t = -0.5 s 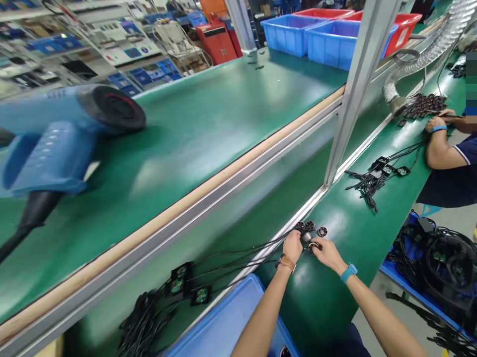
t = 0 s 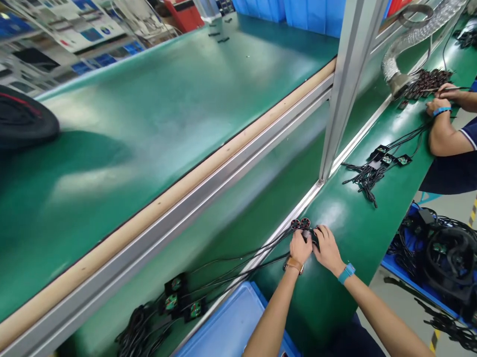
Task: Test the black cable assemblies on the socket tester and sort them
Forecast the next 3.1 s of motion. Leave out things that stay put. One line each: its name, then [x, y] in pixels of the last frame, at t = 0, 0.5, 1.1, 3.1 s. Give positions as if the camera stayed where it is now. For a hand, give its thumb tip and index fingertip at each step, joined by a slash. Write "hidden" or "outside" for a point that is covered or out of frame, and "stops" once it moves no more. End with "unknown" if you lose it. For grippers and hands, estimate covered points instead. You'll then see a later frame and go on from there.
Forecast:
bunch of black cable assemblies: [231, 273] [225, 273] [218, 282] [205, 301]
left hand: [307, 236]/[303, 234] [295, 229]/[288, 228] [291, 238]/[292, 221] unknown
right hand: [316, 244]/[314, 232] [306, 242]/[299, 224] [299, 237]/[290, 221] [296, 249]/[290, 247]

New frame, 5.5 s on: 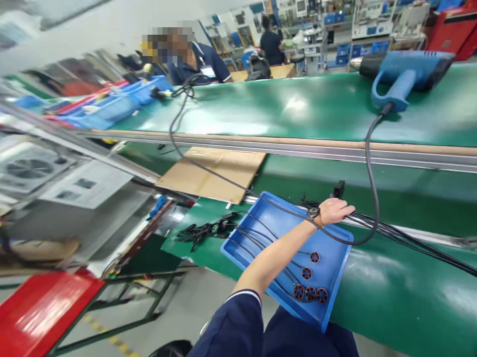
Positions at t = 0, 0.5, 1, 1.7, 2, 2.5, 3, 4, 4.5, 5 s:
bunch of black cable assemblies: [380, 227] [333, 194] [236, 193] [254, 220] [254, 220] [254, 220] [254, 220] [254, 220] [254, 220] hidden
blue plastic tray: [289, 256] [289, 256] [289, 256] [280, 251] [280, 255] [282, 257] [282, 257] [282, 257] hidden hidden
black cable assembly: hidden hidden hidden hidden hidden hidden [209, 243] [213, 249] outside [11, 311]
left hand: [342, 209]/[349, 211] [266, 175]/[279, 169] unknown

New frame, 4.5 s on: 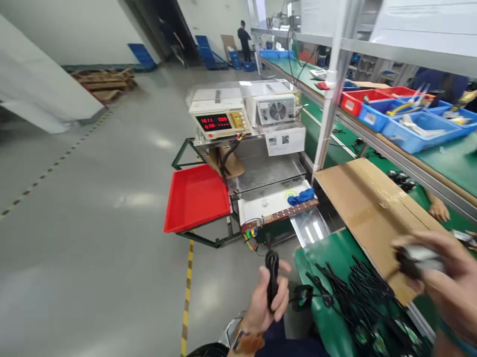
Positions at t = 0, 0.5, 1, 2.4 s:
black cable assembly: [302, 296] [225, 232] [234, 229] [235, 229]
left hand: [269, 268]/[288, 274] [217, 236]/[231, 245] [256, 227]/[262, 237] [257, 226]/[262, 236]

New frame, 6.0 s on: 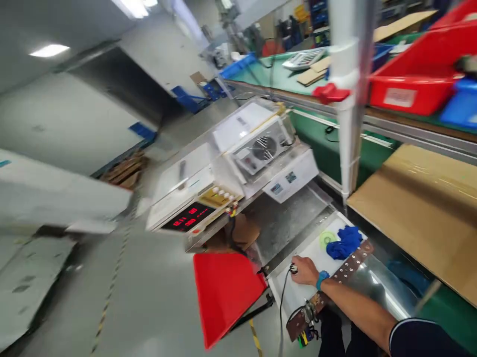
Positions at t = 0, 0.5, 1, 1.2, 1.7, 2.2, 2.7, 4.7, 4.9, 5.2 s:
black cable assembly: [282, 315] [351, 248] [422, 179] [422, 179] [422, 179] [422, 179] [422, 179] hidden hidden hidden

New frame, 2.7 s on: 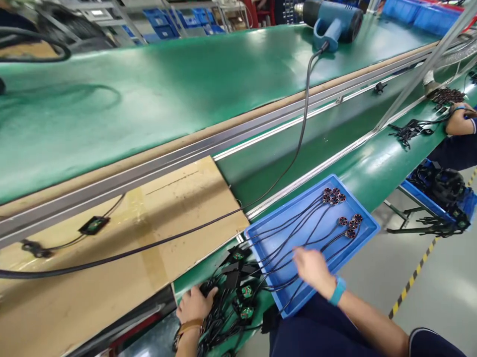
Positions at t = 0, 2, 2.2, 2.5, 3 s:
right hand: [299, 258]/[295, 251] outside outside outside unknown

